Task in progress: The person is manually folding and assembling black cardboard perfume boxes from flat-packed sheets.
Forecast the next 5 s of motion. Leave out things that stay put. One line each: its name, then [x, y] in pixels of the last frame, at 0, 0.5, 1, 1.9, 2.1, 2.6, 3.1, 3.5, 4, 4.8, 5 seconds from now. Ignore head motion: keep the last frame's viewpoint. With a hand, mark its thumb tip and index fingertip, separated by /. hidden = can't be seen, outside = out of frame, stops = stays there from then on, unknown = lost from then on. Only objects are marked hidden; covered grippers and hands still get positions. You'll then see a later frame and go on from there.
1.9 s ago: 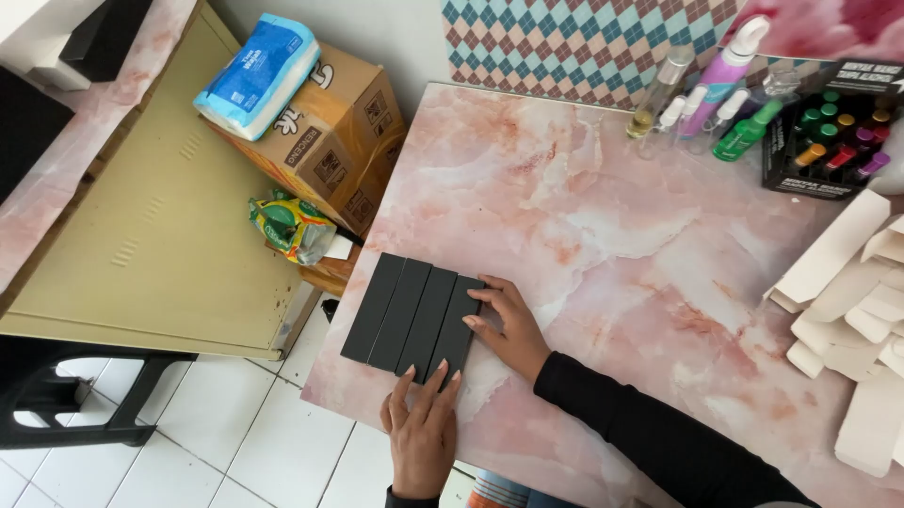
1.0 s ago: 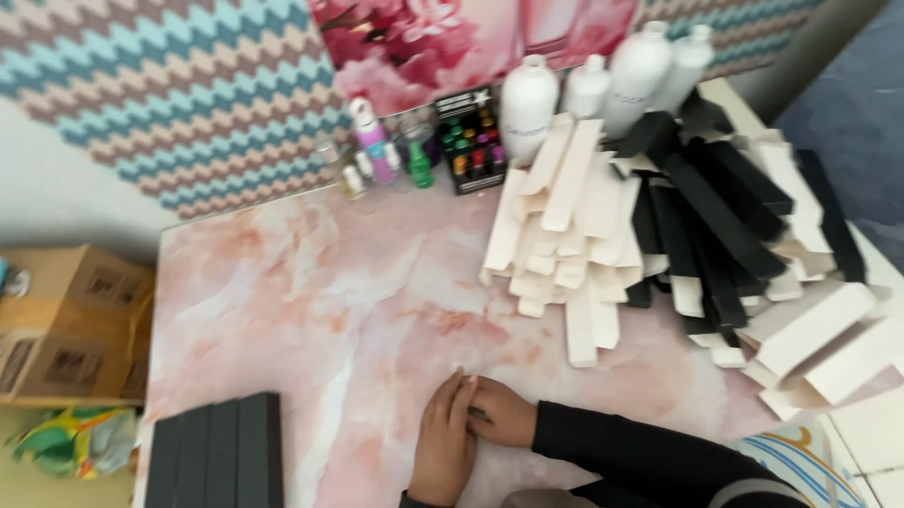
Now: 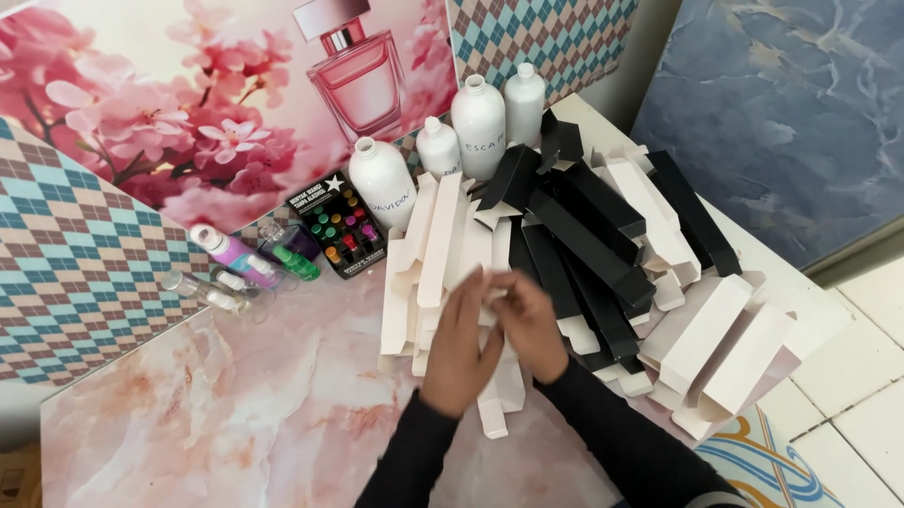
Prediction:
black cardboard perfume box: [510, 182] [510, 182] [473, 236] [408, 459] [412, 453] [413, 453] [413, 454] [413, 453] [406, 456] stops
left hand: [496, 327]/[489, 271] [502, 226]/[483, 209] [496, 335]/[497, 298] [383, 457]/[346, 424] [389, 457]/[368, 430] [430, 496]/[380, 430] [431, 507]/[379, 428] [431, 507]/[378, 429] [432, 502]/[358, 436] [377, 473]/[338, 447] [398, 478]/[360, 445]
right hand: [490, 298]/[479, 283] [507, 222]/[513, 207] [531, 266]/[531, 265] outside/[418, 479] [427, 485]/[416, 470] [390, 402]/[406, 397] [402, 411]/[420, 412] [442, 470]/[451, 470] [442, 475]/[434, 452] [401, 488]/[382, 473] [387, 463]/[382, 457]

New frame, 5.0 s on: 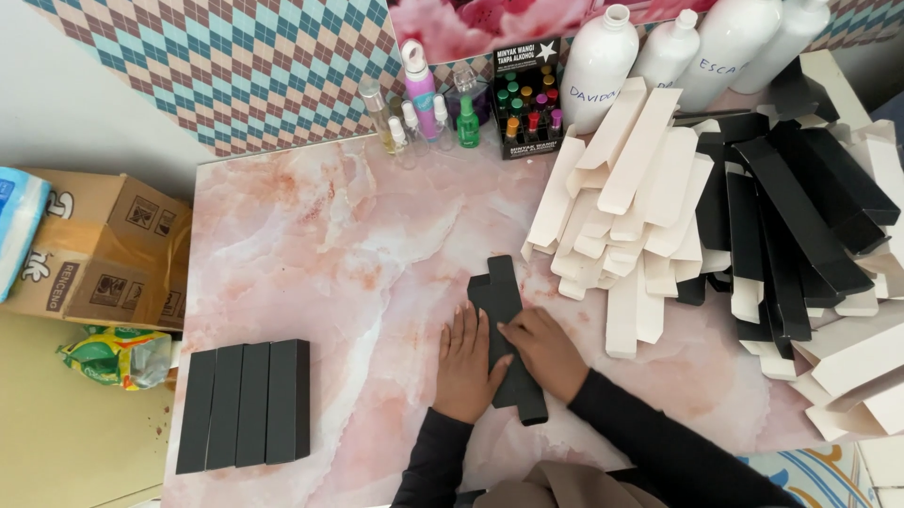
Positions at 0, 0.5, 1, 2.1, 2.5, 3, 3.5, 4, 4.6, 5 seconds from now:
black cardboard perfume box: [506, 336] [506, 339] [507, 339] [504, 347] [505, 348] [506, 354] [509, 356] [504, 361] [508, 366] [506, 370]
left hand: [509, 354]/[483, 312] [524, 387]/[483, 312] [529, 401]/[480, 314] [523, 405]/[499, 326] [524, 404]/[501, 326] [527, 400]/[490, 322] [490, 308]/[476, 278] [495, 309]/[479, 277] [498, 305]/[494, 306] [498, 304]/[493, 301]
right hand: [505, 337]/[500, 330] [493, 293]/[505, 300] [519, 386]/[537, 397] [538, 370]/[542, 375] [536, 384]/[546, 381] [503, 303]/[505, 284] [506, 310]/[504, 300] [504, 301]/[504, 295] [508, 303]/[505, 299] [507, 305]/[503, 302]

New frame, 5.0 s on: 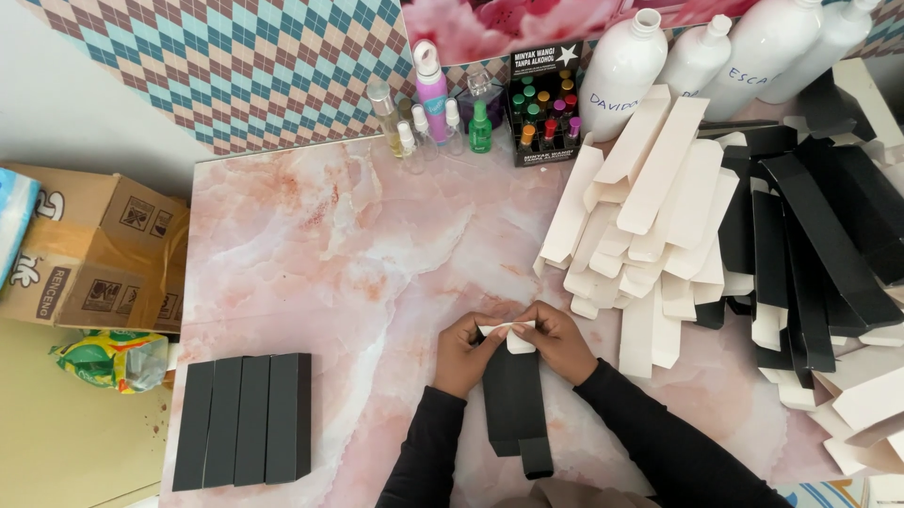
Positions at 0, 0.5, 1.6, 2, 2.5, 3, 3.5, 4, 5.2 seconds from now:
black cardboard perfume box: [514, 395] [516, 392] [489, 320] [476, 304] [479, 299] [480, 302] [464, 296] [471, 297] [497, 272]
left hand: [507, 326]/[502, 322] [503, 326]/[497, 319] [485, 319]/[441, 283] [484, 320]/[462, 282] [500, 330]/[487, 301] [509, 333]/[507, 329] [490, 325]/[495, 318] [499, 331]/[507, 325] [493, 326]/[489, 321]
right hand: [516, 325]/[511, 322] [511, 335]/[508, 313] [522, 323]/[514, 319] [507, 363]/[499, 331] [514, 337]/[518, 319] [515, 342]/[513, 327] [511, 338]/[509, 331] [513, 331]/[521, 320] [521, 323]/[532, 309]

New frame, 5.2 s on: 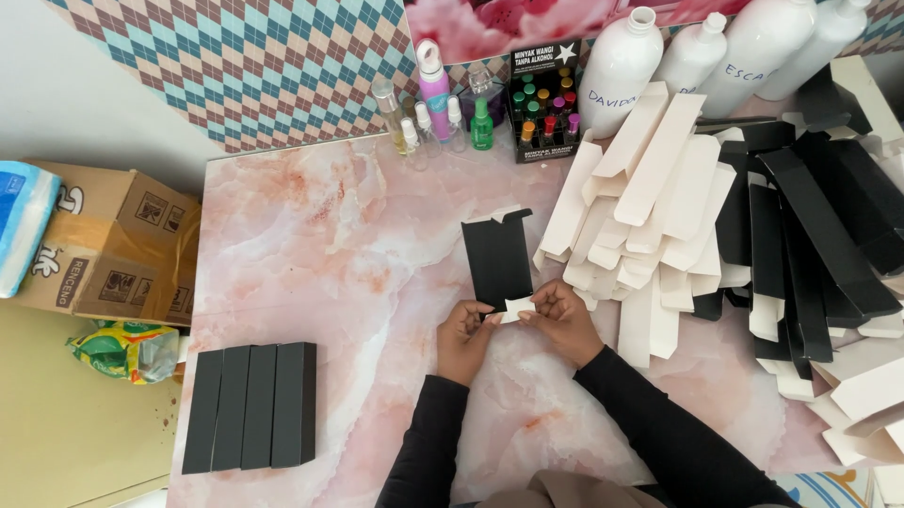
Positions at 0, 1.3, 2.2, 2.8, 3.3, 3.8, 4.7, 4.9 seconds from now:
black cardboard perfume box: [499, 264] [519, 374] [514, 391] [516, 390] [516, 397] [523, 408] [531, 382] [525, 389]
left hand: [495, 317]/[490, 312] [540, 386]/[538, 353] [511, 357]/[500, 336] [525, 383]/[498, 334] [509, 380]/[515, 369] [514, 382]/[521, 366] [550, 405]/[502, 333] [560, 415]/[522, 336]
right hand: [522, 314]/[533, 300] [528, 385]/[514, 356] [529, 361]/[536, 360] [542, 360]/[536, 362] [547, 369]/[539, 365] [539, 372]/[526, 369] [560, 337]/[557, 335] [535, 418]/[548, 328]

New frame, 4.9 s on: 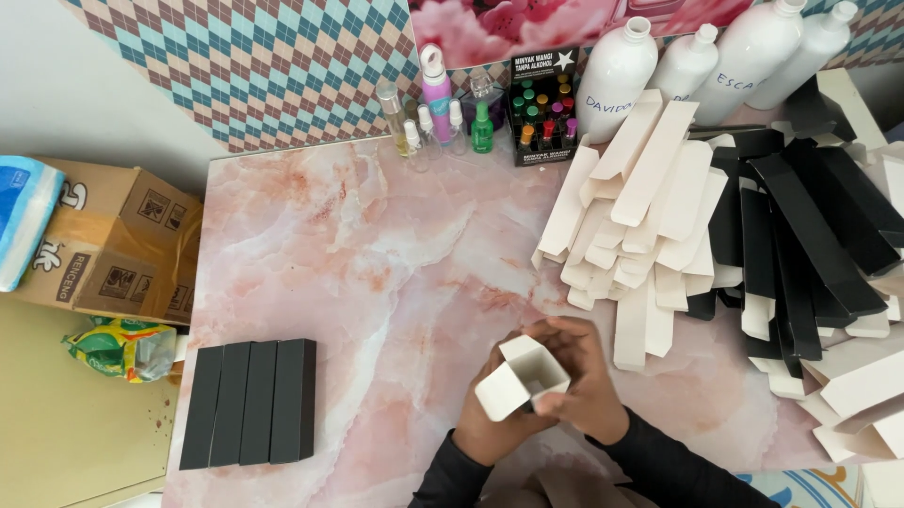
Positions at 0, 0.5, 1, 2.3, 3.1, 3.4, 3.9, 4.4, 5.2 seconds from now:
black cardboard perfume box: [527, 382] [500, 370] [494, 359] [512, 357] [522, 355] stops
left hand: [561, 408]/[524, 332] [542, 386]/[515, 341] [455, 343]/[520, 329] [531, 372]/[484, 330] [529, 377]/[518, 343] [529, 382]/[519, 356] [534, 382]/[521, 356] [530, 384]/[522, 354] [528, 380]/[515, 356]
right hand: [538, 409]/[550, 322] [549, 377]/[541, 312] [529, 388]/[519, 344] [543, 367]/[519, 350] [546, 375]/[534, 348] [542, 375]/[528, 358] [560, 377]/[539, 371] [549, 375]/[533, 375] [548, 375]/[539, 365]

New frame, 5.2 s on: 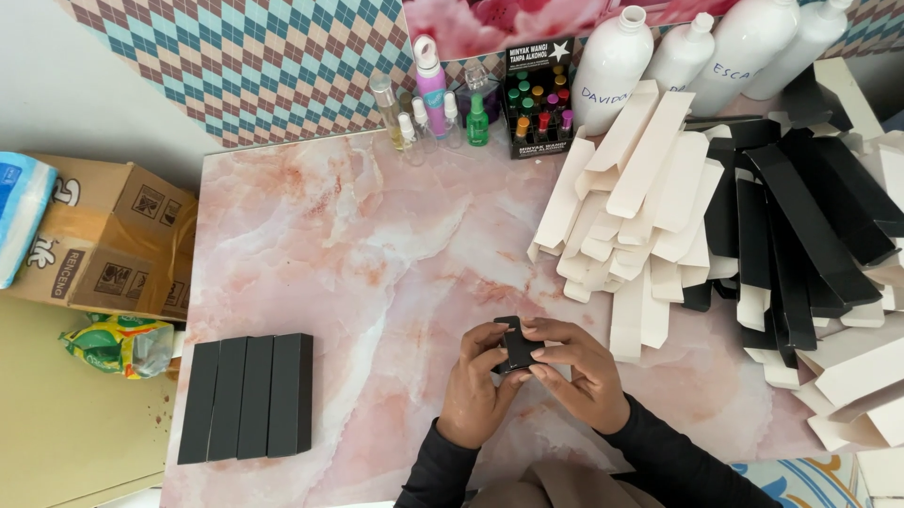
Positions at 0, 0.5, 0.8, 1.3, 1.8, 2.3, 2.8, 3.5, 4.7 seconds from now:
left hand: [523, 372]/[509, 348] [525, 364]/[523, 348] [509, 359]/[493, 341] [467, 346]/[463, 332] [511, 366]/[491, 325] [519, 373]/[518, 343] [518, 372]/[504, 349] [518, 369]/[514, 362] [527, 419]/[495, 338]
right hand: [542, 366]/[532, 357] [539, 373]/[523, 363] [528, 374]/[529, 343] [525, 361]/[530, 349] [532, 363]/[515, 345] [542, 371]/[529, 342] [546, 369]/[539, 363] [547, 367]/[535, 364] [502, 309]/[505, 300]

